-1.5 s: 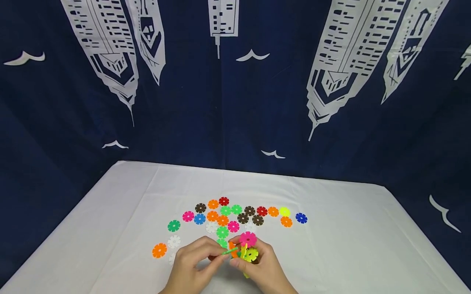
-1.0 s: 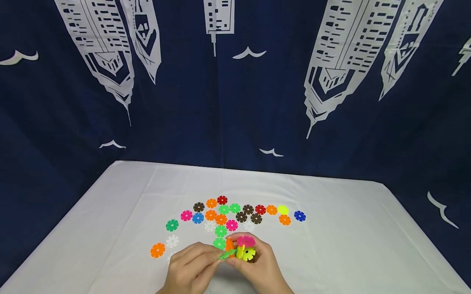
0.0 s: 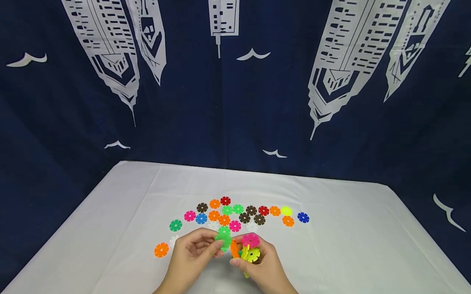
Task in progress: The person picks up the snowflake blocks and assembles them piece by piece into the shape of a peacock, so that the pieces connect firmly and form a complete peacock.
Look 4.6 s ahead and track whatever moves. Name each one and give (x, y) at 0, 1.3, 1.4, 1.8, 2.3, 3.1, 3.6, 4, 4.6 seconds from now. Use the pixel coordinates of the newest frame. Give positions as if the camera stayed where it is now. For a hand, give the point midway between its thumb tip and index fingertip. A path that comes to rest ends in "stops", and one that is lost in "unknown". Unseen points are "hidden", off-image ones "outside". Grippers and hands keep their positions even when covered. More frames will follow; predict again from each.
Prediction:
multicolored snowflake block assembly: (247, 252) (246, 250) (245, 249) (237, 245) (225, 249) (229, 242) (230, 244) (226, 241) (221, 237)
light green snowflake block: (224, 239) (228, 241) (228, 242) (220, 245) (207, 243) (212, 237) (211, 237) (207, 232) (205, 228)
brown snowflake block: (260, 220) (260, 220) (260, 220) (260, 220) (260, 220) (267, 234) (247, 231) (243, 233) (240, 232)
left hand: (227, 241) (240, 251) (244, 255) (251, 254) (241, 245) (243, 240) (244, 242) (240, 236) (241, 231)
right hand: (237, 248) (237, 248) (236, 248) (232, 246) (260, 215) (270, 236) (252, 228) (248, 230) (245, 228)

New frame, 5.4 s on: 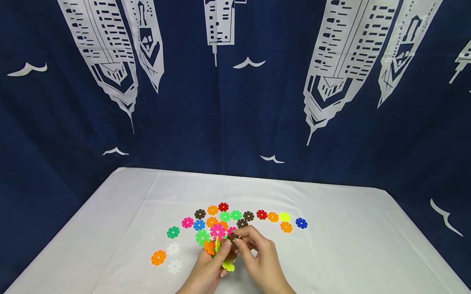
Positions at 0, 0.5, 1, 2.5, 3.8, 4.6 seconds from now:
multicolored snowflake block assembly: (218, 246) (230, 245) (237, 254) (222, 248) (223, 250) (223, 240)
light green snowflake block: (202, 238) (212, 242) (217, 254) (206, 252) (207, 253) (206, 247)
brown snowflake block: (234, 243) (243, 233) (245, 239) (223, 233) (224, 236) (223, 227)
brown snowflake block: (242, 223) (242, 223) (242, 223) (248, 228) (241, 242) (237, 231)
left hand: (238, 240) (244, 244) (241, 247) (237, 248) (236, 250) (234, 242)
right hand: (238, 238) (250, 226) (247, 233) (251, 224) (247, 239) (258, 221)

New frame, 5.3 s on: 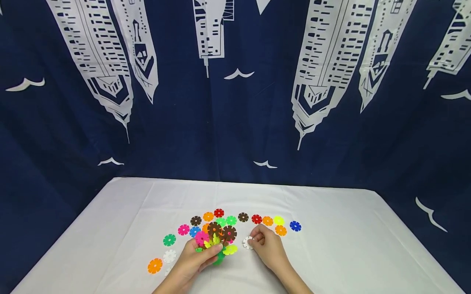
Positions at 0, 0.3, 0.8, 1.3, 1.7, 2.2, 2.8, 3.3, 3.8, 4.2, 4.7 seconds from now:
multicolored snowflake block assembly: (215, 242) (212, 238) (212, 237) (212, 238) (212, 241) (215, 236) (224, 227) (214, 232) (215, 232) (212, 229) (206, 224)
light green snowflake block: (199, 249) (197, 247) (198, 246) (197, 247) (198, 250) (199, 246) (203, 234) (194, 240) (195, 239) (191, 237) (185, 234)
brown snowflake block: (214, 229) (210, 228) (209, 225) (210, 226) (209, 229) (213, 225) (227, 212) (217, 220) (217, 218) (212, 213) (206, 209)
brown snowflake block: (230, 234) (225, 228) (226, 226) (226, 227) (225, 229) (229, 226) (241, 217) (229, 225) (231, 224) (227, 219) (221, 213)
white snowflake block: (248, 243) (245, 233) (241, 237) (237, 239) (235, 243) (238, 241) (244, 234) (231, 241) (236, 242) (233, 237) (228, 230)
orange snowflake block: (280, 230) (280, 230) (280, 230) (280, 230) (280, 230) (280, 230) (280, 230) (280, 231) (280, 231) (264, 224) (246, 236)
right hand: (254, 239) (252, 232) (251, 233) (246, 237) (244, 240) (246, 237) (252, 233) (274, 228) (284, 230) (268, 226) (251, 236)

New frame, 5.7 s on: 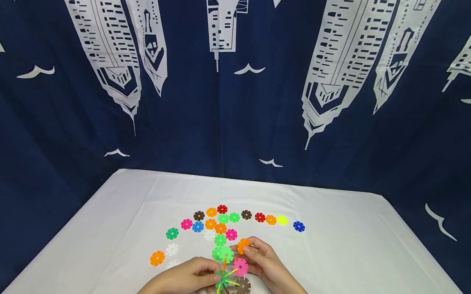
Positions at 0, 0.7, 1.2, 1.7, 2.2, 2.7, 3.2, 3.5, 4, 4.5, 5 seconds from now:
multicolored snowflake block assembly: (228, 275) (228, 276) (226, 278) (225, 278) (224, 279) (220, 279) (221, 274) (221, 274) (221, 273) (222, 269) (220, 269)
brown snowflake block: (242, 287) (240, 286) (238, 289) (238, 291) (236, 291) (229, 293) (234, 287) (234, 286) (235, 285) stops
orange snowflake block: (244, 246) (241, 243) (235, 243) (233, 243) (233, 245) (230, 250) (229, 244) (227, 244) stops
red snowflake block: (260, 217) (260, 217) (260, 217) (260, 217) (260, 217) (260, 217) (260, 217) (258, 217) (256, 219) (236, 245) (235, 247)
left hand: (223, 282) (234, 256) (233, 256) (234, 257) (234, 258) (233, 257) (232, 252) stops
right hand: (247, 246) (243, 245) (240, 241) (238, 241) (238, 242) (236, 248) unknown

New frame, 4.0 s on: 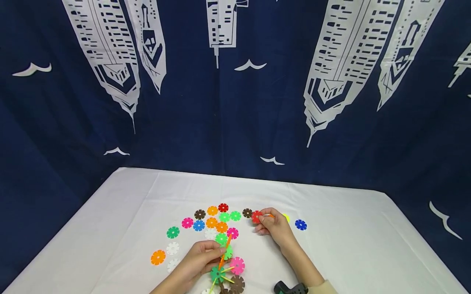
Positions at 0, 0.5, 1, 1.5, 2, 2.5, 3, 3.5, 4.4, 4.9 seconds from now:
light green snowflake block: (227, 252) (227, 252) (227, 253) (226, 255) (224, 257) (228, 252) (218, 250) (215, 252) stops
brown snowflake block: (237, 284) (237, 281) (235, 281) (232, 284) (226, 288) (241, 282) (239, 277) stops
brown snowflake block: (226, 292) hidden hidden hidden (212, 288) (230, 288) stops
white snowflake block: (208, 292) hidden hidden hidden (196, 289) hidden hidden hidden hidden hidden
orange snowflake block: (228, 243) (228, 241) (229, 241) (228, 243) (227, 244) (228, 239) (217, 240) (213, 241) stops
red snowflake block: (258, 217) (238, 244) (237, 246) (234, 247) (233, 250) (234, 242) (224, 241) (220, 242) stops
orange snowflake block: (272, 218) (272, 218) (272, 218) (272, 218) (272, 218) (272, 218) (272, 218) (275, 219) (233, 245) (234, 244)
right hand: (262, 217) (245, 243) (243, 247) (241, 249) (239, 252) (241, 242) (273, 215) (277, 221) (240, 238) (241, 238)

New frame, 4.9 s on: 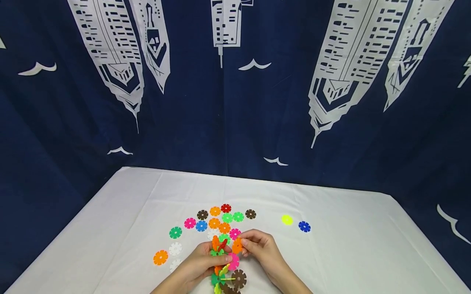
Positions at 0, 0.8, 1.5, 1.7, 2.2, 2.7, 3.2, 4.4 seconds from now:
brown snowflake block: (238, 278) (238, 279) (235, 275) (235, 275) (232, 279) (232, 272) stops
pink snowflake block: (235, 234) (235, 234) (235, 234) (235, 234) (235, 234) (235, 234) (235, 234) (244, 239)
right hand: (244, 239) (245, 239) (247, 245) (247, 245) (243, 252) (244, 247) (244, 229) (247, 239)

